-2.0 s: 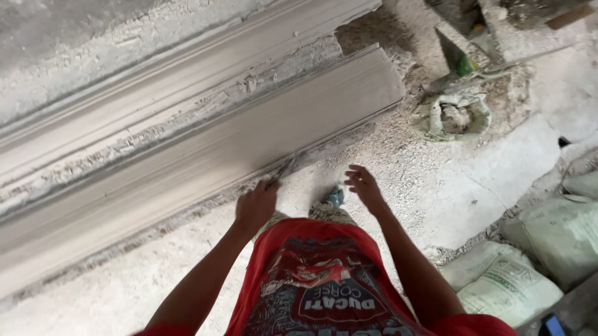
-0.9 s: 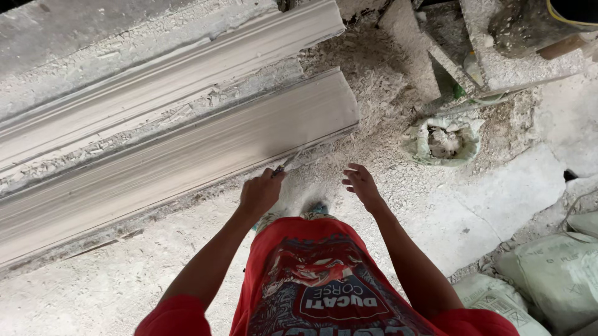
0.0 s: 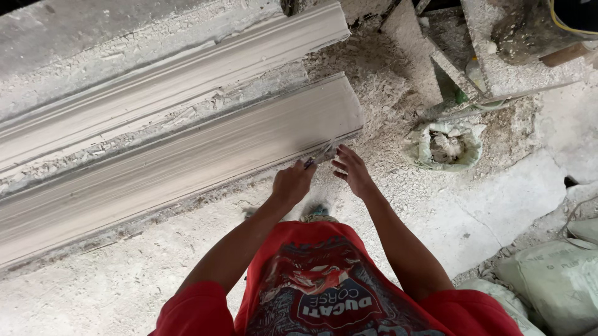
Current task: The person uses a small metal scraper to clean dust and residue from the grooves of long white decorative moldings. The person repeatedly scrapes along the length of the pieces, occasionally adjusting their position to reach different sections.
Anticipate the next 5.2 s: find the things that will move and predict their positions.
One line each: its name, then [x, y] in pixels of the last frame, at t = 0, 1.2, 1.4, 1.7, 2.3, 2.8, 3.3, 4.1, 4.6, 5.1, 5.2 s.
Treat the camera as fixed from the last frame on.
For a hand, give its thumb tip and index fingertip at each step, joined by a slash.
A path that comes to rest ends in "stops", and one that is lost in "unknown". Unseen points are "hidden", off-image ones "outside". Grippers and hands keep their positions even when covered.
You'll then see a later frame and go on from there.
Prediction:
small metal scraper with purple handle: [318, 158] [327, 156] [330, 156] [330, 161] [343, 155] [286, 196] [190, 327] [47, 332] outside outside outside
left hand: [302, 176]/[308, 167] [318, 170]/[317, 167] [323, 170]/[322, 167] [333, 172]/[332, 165] [352, 167]/[348, 165] [279, 220]/[283, 204] [199, 328]/outside outside/[56, 330] outside outside outside
right hand: [339, 152]/[339, 142] [355, 152]/[349, 145] [355, 153]/[349, 146] [363, 159]/[357, 151] [369, 163]/[363, 155] [346, 185]/[343, 185] [252, 203]/[265, 208] [71, 324]/[64, 312] outside outside outside

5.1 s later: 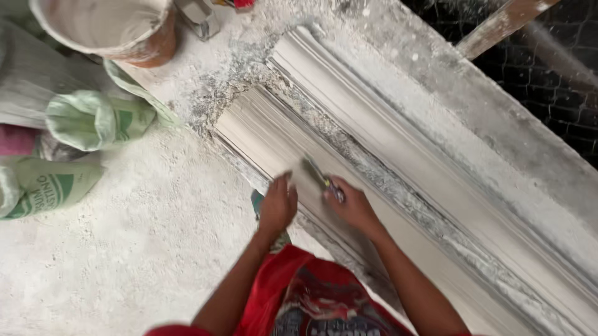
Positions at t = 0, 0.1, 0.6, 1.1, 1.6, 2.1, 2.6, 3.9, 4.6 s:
small metal scraper with purple handle: [323, 180] [313, 162] [321, 152] [311, 150] [284, 124] [270, 117] [278, 105] [269, 98] [296, 124]
left hand: [293, 186]/[288, 171] [283, 159]/[282, 142] [298, 148]/[294, 128] [298, 146]/[299, 140] [273, 127]/[270, 122] [259, 118]/[256, 104] [270, 128]/[270, 112] [256, 96]/[262, 91] [281, 119]/[289, 116]
right hand: [324, 192]/[328, 172] [313, 174]/[315, 160] [322, 164]/[323, 148] [309, 157]/[308, 147] [285, 133]/[286, 127] [272, 129]/[272, 115] [283, 113]/[284, 120] [345, 218]/[375, 220] [346, 215]/[376, 216]

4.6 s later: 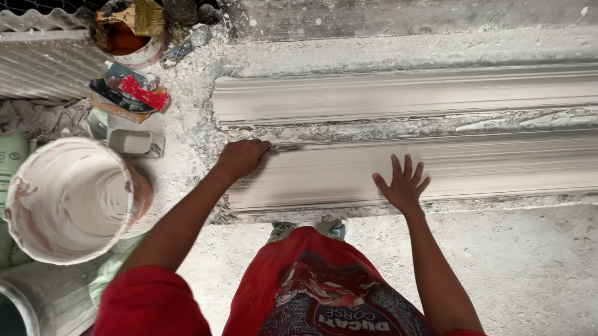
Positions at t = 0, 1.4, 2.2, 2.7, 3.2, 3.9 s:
small metal scraper with purple handle: [278, 148] [297, 153] [259, 155] [272, 153] [257, 148] [264, 147]
left hand: [265, 155]/[268, 148] [278, 153]/[284, 148] [244, 158]/[255, 150] [259, 154]/[265, 148] [250, 152]/[243, 154] [255, 154]/[251, 154]
right hand: [373, 177]/[394, 156] [373, 162]/[377, 148] stops

